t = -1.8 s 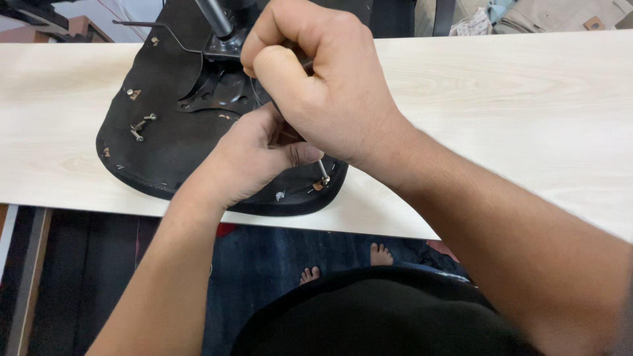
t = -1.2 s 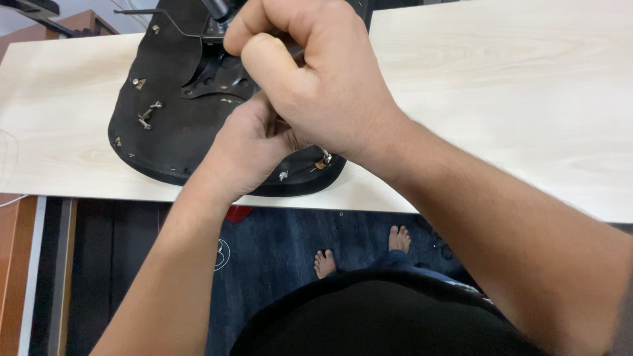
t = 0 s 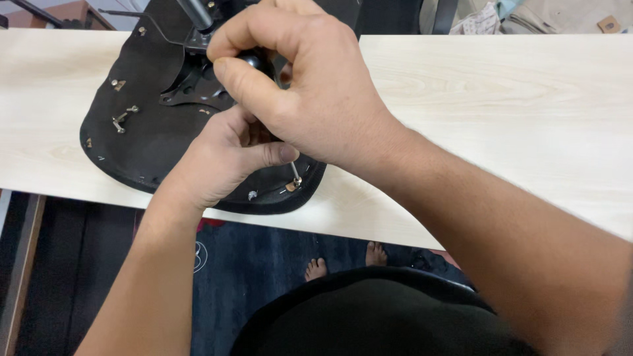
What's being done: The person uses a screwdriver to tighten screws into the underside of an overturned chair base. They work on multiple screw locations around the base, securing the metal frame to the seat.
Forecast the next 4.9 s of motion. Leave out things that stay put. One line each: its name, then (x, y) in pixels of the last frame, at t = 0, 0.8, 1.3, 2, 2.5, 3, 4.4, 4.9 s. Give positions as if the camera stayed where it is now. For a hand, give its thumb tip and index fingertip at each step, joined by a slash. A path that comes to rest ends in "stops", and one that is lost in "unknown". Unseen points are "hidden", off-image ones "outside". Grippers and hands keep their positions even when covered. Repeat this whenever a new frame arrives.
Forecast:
black-handled screwdriver: (269, 107) (264, 109) (258, 110) (282, 119) (281, 123) (278, 121) (267, 118) (262, 104)
left hand: (296, 152)/(292, 127) (295, 152)/(297, 123) (299, 147)/(304, 128) (301, 145)/(306, 131) (304, 149)/(303, 130) (301, 146)/(301, 124) (288, 142)/(283, 112) (292, 135)/(290, 126)
right hand: (227, 71)/(224, 64) (236, 76)/(229, 49) (225, 82)/(220, 69) (253, 99)/(252, 73) (266, 99)/(253, 69) (261, 102)/(247, 70) (252, 102)/(236, 73) (248, 111)/(230, 75)

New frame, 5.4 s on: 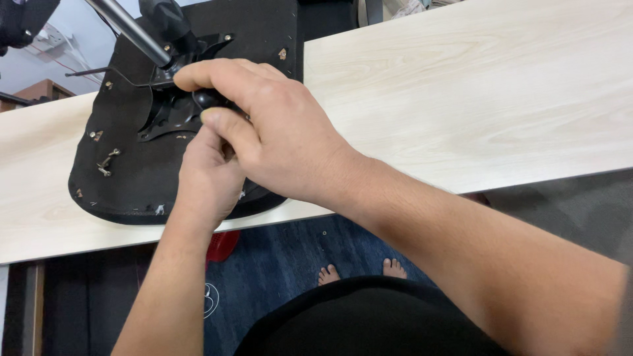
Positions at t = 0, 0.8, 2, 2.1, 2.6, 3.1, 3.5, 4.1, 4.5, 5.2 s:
black-handled screwdriver: (220, 113) (227, 116) (223, 121) (229, 116) (224, 122) (228, 123) (228, 110) (222, 108) (215, 117) (224, 122)
left hand: (260, 142)/(253, 127) (275, 135)/(261, 118) (260, 134)/(249, 121) (261, 136)/(253, 118) (261, 139)/(242, 115) (261, 125)/(245, 115) (249, 123)/(242, 117) (252, 128)/(248, 116) (247, 135)/(247, 119) (254, 138)/(248, 130)
right hand: (212, 111)/(179, 81) (207, 111)/(178, 89) (206, 103)/(175, 79) (216, 91)/(184, 66) (209, 110)/(183, 84) (213, 107)/(179, 84) (210, 104)/(191, 65) (209, 107)/(183, 68) (208, 109)/(175, 75) (205, 127)/(176, 94)

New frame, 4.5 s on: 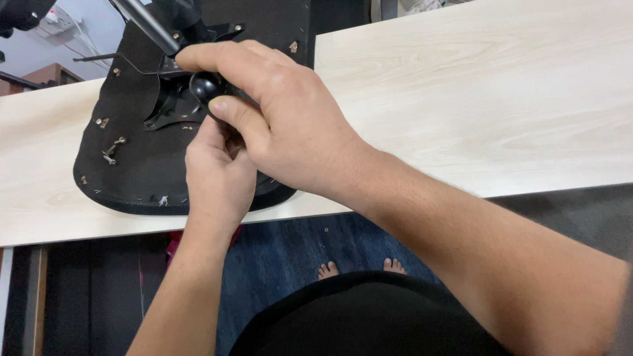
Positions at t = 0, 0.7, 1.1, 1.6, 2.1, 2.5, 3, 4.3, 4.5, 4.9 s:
right hand: (218, 100)/(185, 64) (213, 119)/(186, 84) (210, 111)/(174, 72) (206, 104)/(163, 73) (200, 111)/(163, 70) (209, 107)/(168, 73) (209, 103)/(168, 62) (214, 95)/(178, 60) (207, 103)/(186, 67) (219, 85)/(183, 53)

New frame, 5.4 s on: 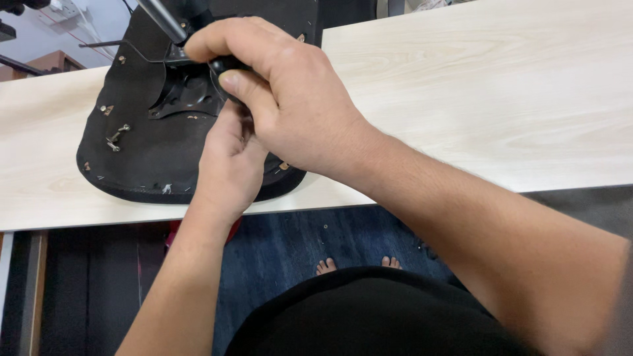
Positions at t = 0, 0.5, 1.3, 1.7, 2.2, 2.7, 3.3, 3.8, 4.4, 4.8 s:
left hand: (273, 122)/(269, 92) (268, 125)/(263, 94) (271, 126)/(254, 107) (272, 125)/(263, 94) (280, 118)/(271, 101) (277, 120)/(266, 94) (277, 125)/(263, 102) (271, 125)/(258, 107) (276, 120)/(264, 101) (286, 154)/(284, 147)
right hand: (229, 76)/(195, 50) (219, 76)/(190, 51) (220, 85)/(200, 66) (229, 82)/(202, 55) (228, 81)/(195, 58) (231, 75)/(203, 58) (242, 68)/(210, 41) (219, 88)/(197, 65) (224, 69)/(197, 43) (234, 68)/(208, 43)

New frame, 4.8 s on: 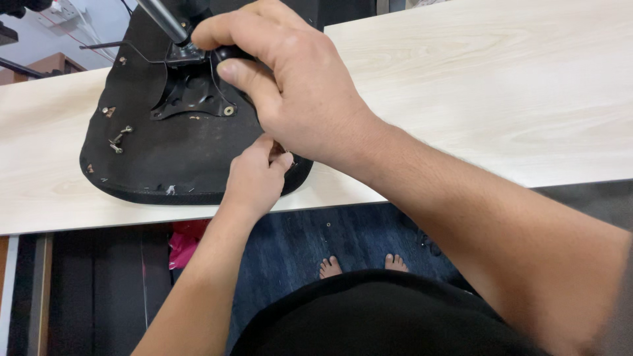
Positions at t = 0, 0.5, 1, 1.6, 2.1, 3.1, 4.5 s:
black-handled screwdriver: (247, 94) (239, 93) (245, 87) (249, 87) (246, 86) (249, 89) (282, 90)
left hand: (288, 152)/(285, 145) (292, 150)/(284, 149) (305, 157)/(285, 168) (297, 158)/(285, 162) (300, 159)/(290, 157) (303, 160)/(288, 168) (296, 161)/(289, 157)
right hand: (234, 66)/(207, 40) (228, 72)/(193, 39) (217, 88)/(196, 41) (225, 87)/(205, 58) (225, 79)/(204, 53) (229, 87)/(212, 60) (261, 58)/(257, 24)

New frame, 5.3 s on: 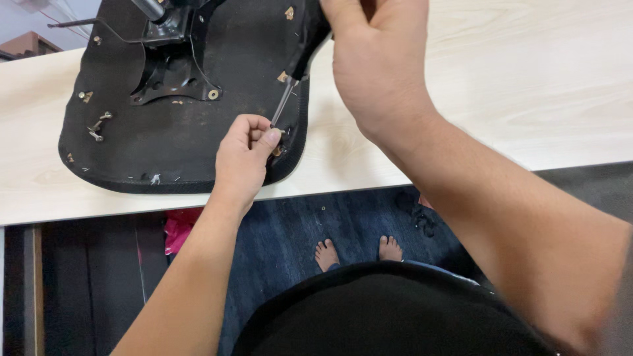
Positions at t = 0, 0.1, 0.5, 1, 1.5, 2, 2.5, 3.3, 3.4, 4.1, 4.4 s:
black-handled screwdriver: (310, 44) (326, 47) (351, 75) (352, 97) (353, 95) (349, 84) (345, 81) (341, 76) (338, 74) (304, 62) (298, 56)
long silver screw: (279, 132) (271, 124) (231, 124) (219, 115) stops
black office chair seat with metal frame: (185, 69) (185, 69) (185, 69) (185, 69) (185, 69) (168, 82) (176, 81) (170, 80) (166, 85) (138, 89) (129, 85)
left hand: (278, 131)/(275, 127) (269, 127)/(268, 120) (234, 129)/(228, 123) (266, 141)/(243, 121) (287, 155)/(235, 127) (272, 155)/(241, 134) (234, 138)/(252, 149) (225, 148)/(236, 153) (216, 158)/(228, 164) (109, 198)/(128, 202) (61, 193)/(76, 197)
right hand: outside/(324, 16) outside/(358, 15) (399, 25)/(404, 10) (396, 57)/(403, 44) (403, 61)/(411, 49) (400, 45)/(409, 33) (391, 42)/(403, 31) (386, 37)/(402, 20) (383, 35)/(398, 18) (341, 16)/(353, 2) (334, 14)/outside

